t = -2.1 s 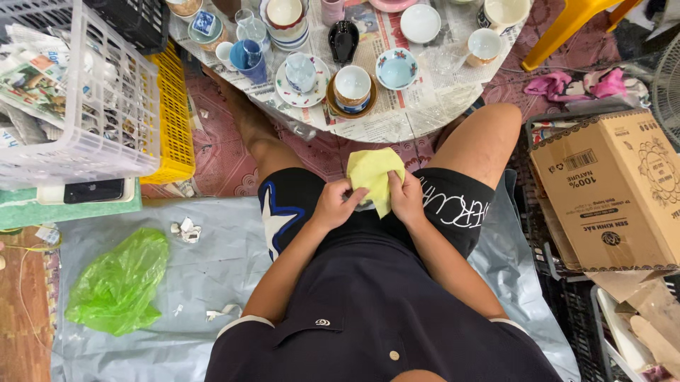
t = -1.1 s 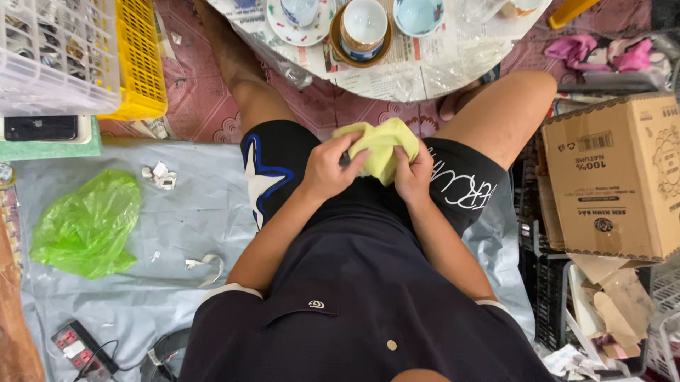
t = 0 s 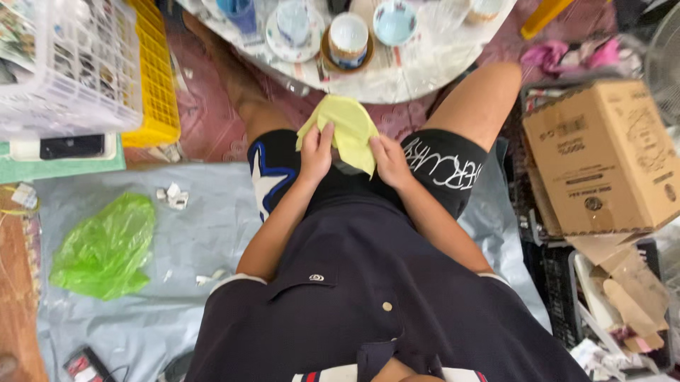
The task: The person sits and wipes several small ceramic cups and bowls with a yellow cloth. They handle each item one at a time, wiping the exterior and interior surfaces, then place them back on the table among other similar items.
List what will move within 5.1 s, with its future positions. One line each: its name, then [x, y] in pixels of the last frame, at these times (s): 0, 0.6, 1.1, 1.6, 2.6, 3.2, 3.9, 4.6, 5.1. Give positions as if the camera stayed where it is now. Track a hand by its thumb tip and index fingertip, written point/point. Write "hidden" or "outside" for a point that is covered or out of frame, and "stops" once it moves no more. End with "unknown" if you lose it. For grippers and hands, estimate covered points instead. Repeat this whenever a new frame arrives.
yellow cloth: [343, 127] [344, 137] [348, 142] [353, 134] [353, 126] [362, 137] [358, 136] [374, 136] [366, 147]
left hand: [331, 124]/[337, 121] [346, 135]/[337, 137] [348, 139]/[344, 140] [350, 142]/[350, 139] [350, 145]/[347, 140] [350, 133]/[343, 133] [354, 140]/[337, 140] [355, 143]/[350, 138] [331, 132]/[326, 139]
right hand: [374, 136]/[367, 141] [374, 135]/[371, 116] [373, 137]/[370, 140] [371, 144]/[379, 135] [364, 150]/[366, 137] [381, 140]/[377, 129] [371, 142]/[373, 132] [374, 147]/[381, 126] [385, 139]/[377, 139]

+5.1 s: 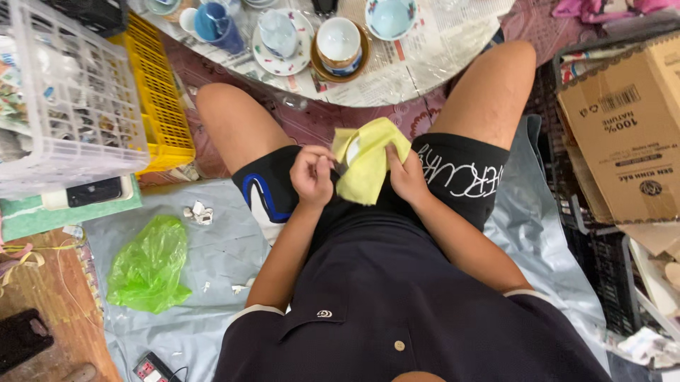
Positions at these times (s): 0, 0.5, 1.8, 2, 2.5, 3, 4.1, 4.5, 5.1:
yellow cloth: [369, 157] [365, 151] [393, 146] [451, 97] [426, 104] [409, 82] [407, 67] [403, 69] [437, 60]
small white ceramic dish: [353, 151] [358, 173] [356, 147] [380, 116] [376, 75] [361, 59] outside stops
left hand: [325, 154]/[322, 161] [351, 154]/[345, 145] [358, 146]/[365, 157] [364, 124]/[368, 146] [374, 80]/[384, 97] [363, 65]/[379, 78] outside [380, 13]/outside outside
right hand: [389, 147]/[380, 146] [373, 159]/[372, 144] [431, 118]/[421, 127] [513, 76]/[513, 69] [469, 65]/[458, 76] [436, 67]/[436, 81] [441, 59]/[436, 60] [434, 60]/[430, 68] [475, 36]/[462, 32]

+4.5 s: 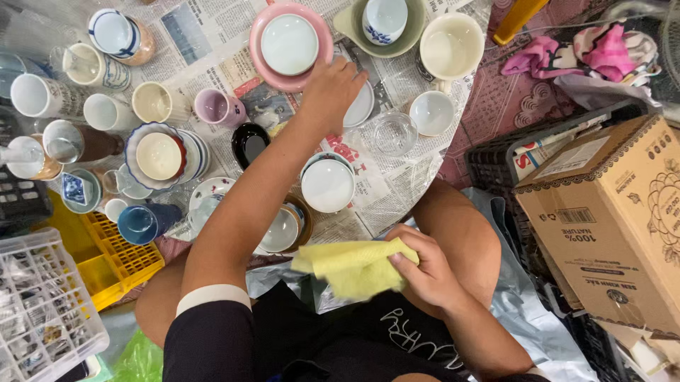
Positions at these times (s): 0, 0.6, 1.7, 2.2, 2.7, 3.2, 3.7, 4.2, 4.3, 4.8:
yellow cloth: [356, 266] [400, 222] [252, 328] outside [272, 341] [280, 355] [293, 351] [301, 323] [294, 324] [294, 354]
small white ceramic dish: [356, 103] [307, 253] hidden hidden [273, 322] [270, 344] [278, 348] [279, 324] [270, 330] [280, 337]
left hand: [332, 131]/[361, 75] [313, 280]/[316, 199] [245, 290]/[284, 258] [207, 320]/[261, 283] [248, 325]/[282, 281] [245, 356]/[276, 284] [273, 368]/[275, 294] [272, 341]/[282, 276] [272, 354]/[277, 281] [264, 356]/[288, 290]
right hand: [392, 255]/[389, 256] [441, 204]/[426, 189] [282, 347]/[254, 341] outside [298, 341]/[271, 347] [295, 349]/[277, 358] [300, 348]/[283, 349] [309, 320]/[291, 322] [310, 325]/[287, 332] [299, 356]/[289, 356]

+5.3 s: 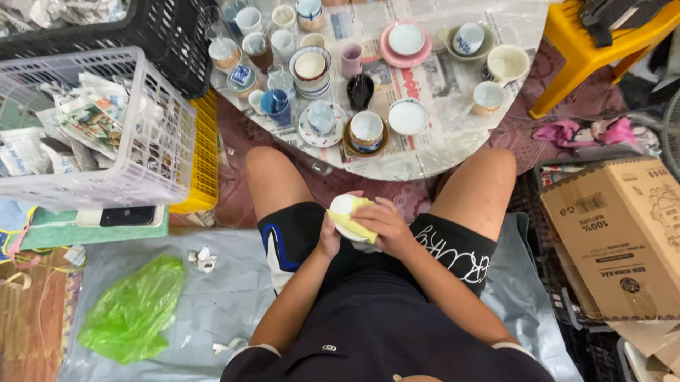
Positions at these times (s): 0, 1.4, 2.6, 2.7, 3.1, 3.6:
yellow cloth: [355, 222] [359, 212] [362, 115] [358, 112] [347, 134] [357, 132]
small white ceramic dish: [348, 210] [369, 180] [363, 170] [366, 168] [368, 144] [379, 142]
left hand: [330, 221]/[356, 196] [338, 209]/[379, 170] [346, 158]/[370, 154] [352, 154]/[375, 151] [351, 148]/[371, 141] [351, 154]/[370, 148]
right hand: [363, 230]/[354, 219] [370, 231]/[357, 202] [366, 159]/[376, 109] [361, 159]/[371, 108] [377, 168]/[358, 130] [386, 152]/[375, 135]

